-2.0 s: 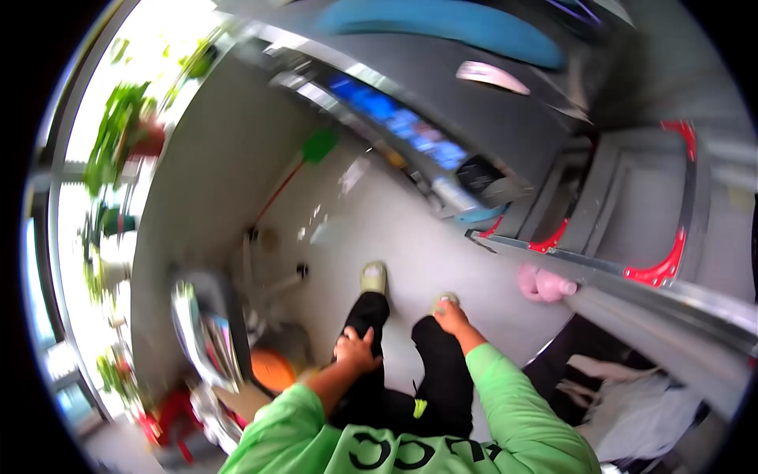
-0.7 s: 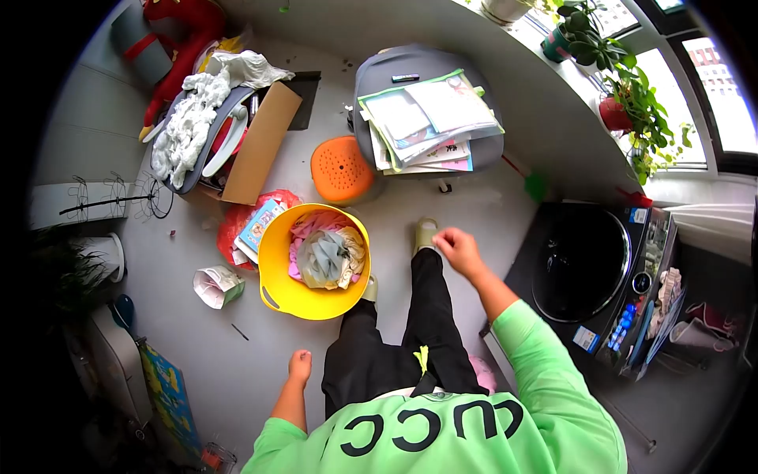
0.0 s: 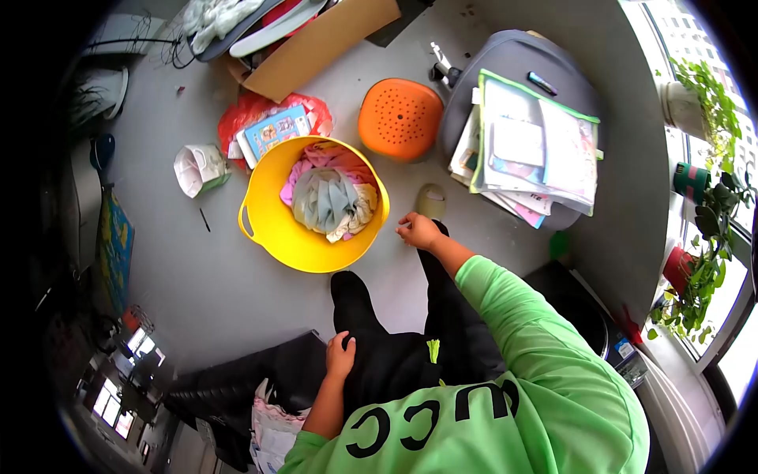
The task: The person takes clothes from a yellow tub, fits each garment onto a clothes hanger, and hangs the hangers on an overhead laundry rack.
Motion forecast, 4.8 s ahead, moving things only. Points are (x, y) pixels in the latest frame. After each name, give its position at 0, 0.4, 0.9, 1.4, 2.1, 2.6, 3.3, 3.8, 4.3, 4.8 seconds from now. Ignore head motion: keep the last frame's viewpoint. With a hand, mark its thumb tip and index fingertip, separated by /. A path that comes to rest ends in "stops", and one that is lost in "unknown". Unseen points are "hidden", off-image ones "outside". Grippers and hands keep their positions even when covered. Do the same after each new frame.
yellow laundry tub: (315, 205) (314, 205) (339, 236) outside stops
pale blue-green sheer garment: (322, 199) (322, 199) (322, 199) (327, 265) outside outside outside outside outside outside
left hand: (353, 340)/(347, 332) (298, 350)/(294, 342) (295, 355)/(294, 349) (298, 357)/(295, 348) (305, 413)/(312, 415) unknown
right hand: (396, 229)/(400, 224) (386, 216)/(392, 213) (391, 261)/(397, 253) (348, 288)/(342, 286) outside unknown

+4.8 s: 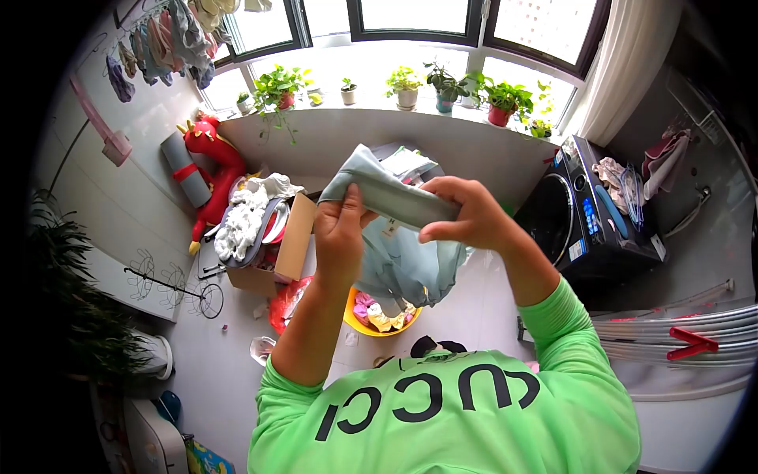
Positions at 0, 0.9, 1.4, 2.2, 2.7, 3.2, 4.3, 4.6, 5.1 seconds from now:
pale blue-green sheer garment: (400, 231) (465, 227) (494, 239) (359, 269) (322, 283) (345, 268) (370, 226) (378, 247) (433, 232)
purple wire hanger: hidden hidden hidden hidden hidden hidden (377, 278) (423, 220) (486, 189)
left hand: (350, 188)/(370, 178) (432, 193)/(424, 195) (400, 158)/(401, 152) (369, 210)/(370, 193) (327, 221)/(330, 207) (349, 215)/(351, 198) (406, 149)/(417, 128) (334, 180)/(339, 149) (374, 152)/(373, 143)
right hand: (420, 230)/(421, 198) (512, 149)/(522, 135) (581, 207)/(587, 191) unknown

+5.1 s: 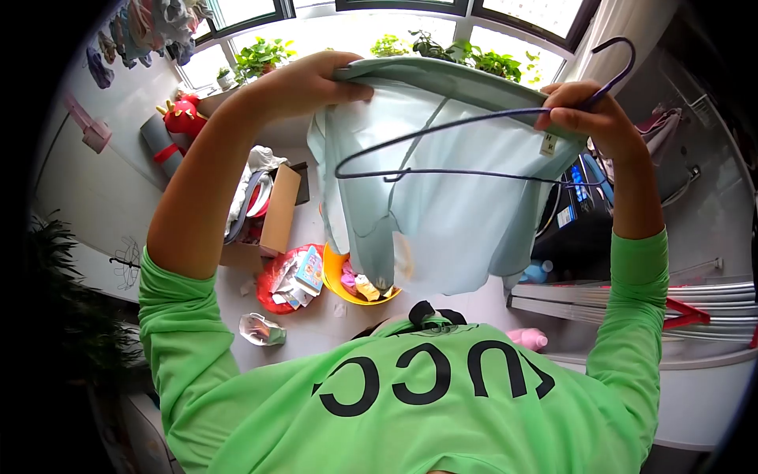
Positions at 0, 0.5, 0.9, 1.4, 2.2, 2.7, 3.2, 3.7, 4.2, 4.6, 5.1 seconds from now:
pale blue-green sheer garment: (432, 178) (442, 173) (409, 152) (376, 141) (357, 171) (407, 195) (413, 201) (367, 161) (391, 177) (398, 172) (434, 140)
purple wire hanger: (480, 145) (482, 140) (483, 171) (564, 167) (480, 175) (455, 145) (502, 150) (473, 80) (400, 123) (429, 82) (431, 23)
left hand: (369, 98)/(367, 92) (386, 90)/(392, 80) outside (443, 3)/outside (332, 63)/(340, 47) (379, 88)/(372, 76) (455, 108)/(465, 91) (405, 32)/(416, 17) (313, 92)/(348, 76) (345, 53)/(379, 40) outside
right hand: (552, 119)/(544, 123) (578, 121)/(562, 122) (603, 168)/(580, 168) (611, 154)/(585, 148) (447, 164)/(442, 157) (508, 145)/(510, 145) (548, 116)/(544, 106) (463, 183)/(450, 177) (573, 91)/(569, 84) (464, 66)/(456, 36) (597, 82)/(589, 81)

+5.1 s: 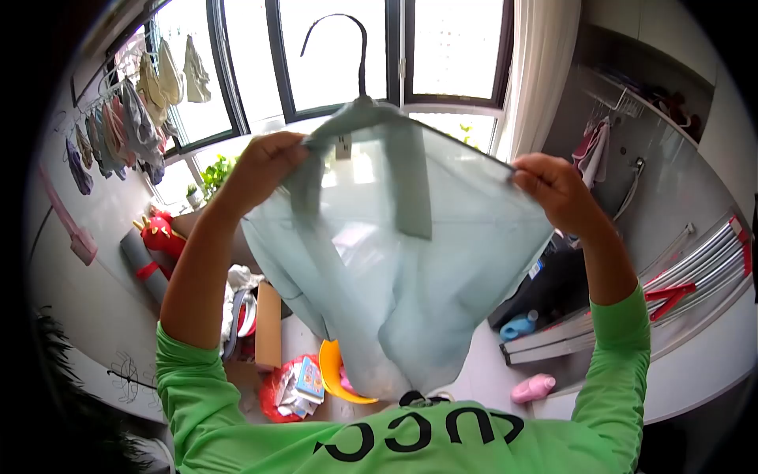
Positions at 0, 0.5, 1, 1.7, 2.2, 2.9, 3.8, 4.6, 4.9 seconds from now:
pale blue-green sheer garment: (397, 249) (411, 208) (409, 85) (425, 69) (414, 69) stops
purple wire hanger: (373, 148) (362, 76) outside hidden hidden hidden hidden hidden hidden
white printed T-shirt: hidden hidden hidden hidden (360, 334) (381, 356) (339, 303) (313, 223) (314, 226)
left hand: (301, 152)/(311, 148) (287, 124)/(275, 81) (330, 283)/(331, 268) (331, 339)/(330, 337) (349, 383)/(347, 382) (372, 419)/(369, 417) (332, 331)/(328, 321) (264, 291)/(265, 290) (232, 259)/(232, 253)
right hand: (511, 180)/(506, 178) (495, 90)/(485, 81) outside outside (347, 156)/(340, 143) (385, 356)/(385, 354) (344, 282)/(337, 282) (371, 119)/(343, 118) (403, 126)/(384, 126)

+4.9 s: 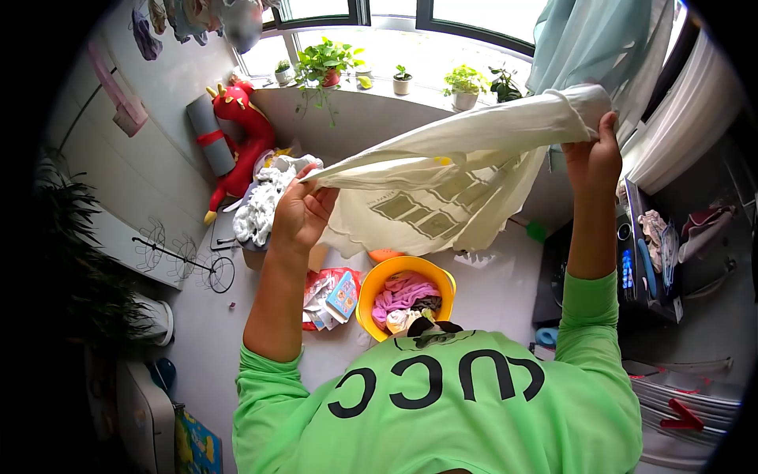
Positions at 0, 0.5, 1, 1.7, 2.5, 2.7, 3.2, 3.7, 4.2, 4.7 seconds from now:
white printed T-shirt: (450, 178) (434, 228) (395, 280) (344, 238) (300, 199) (297, 194) (356, 211) (359, 153) (322, 178) (336, 190)
purple wire hanger: hidden hidden hidden hidden (393, 184) (386, 194) (398, 171) (481, 99) (363, 89) (321, 83)
left hand: (311, 175)/(313, 166) (432, 164)/(429, 164) (356, 231)/(355, 235) (285, 284)/(294, 276) (258, 143)/(253, 146) (284, 130)/(276, 131) (330, 131)/(326, 123) (355, 48)/(363, 41) (229, 70)/(240, 63) (186, 108)/(193, 94)
right hand: (612, 114)/(585, 96) (472, 204)/(479, 182) (483, 34)/(471, 33) unknown

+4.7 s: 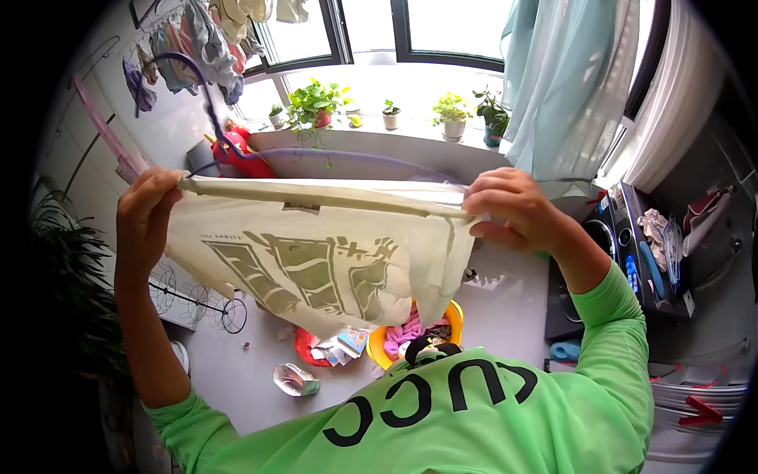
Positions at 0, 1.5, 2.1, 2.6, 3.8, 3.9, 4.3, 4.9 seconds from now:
white printed T-shirt: (320, 251) outside outside (462, 76) stops
cream garment: (408, 347) (408, 347) (408, 347) (408, 347) (406, 336) (401, 328) (389, 294) (354, 288)
left hand: (179, 192)/(182, 180) (351, 249)/(348, 230) (356, 285)/(353, 277) (371, 342)/(370, 336) (405, 385)/(403, 381) (407, 376)/(398, 365) (373, 318)/(376, 307) (316, 246)/(336, 233)

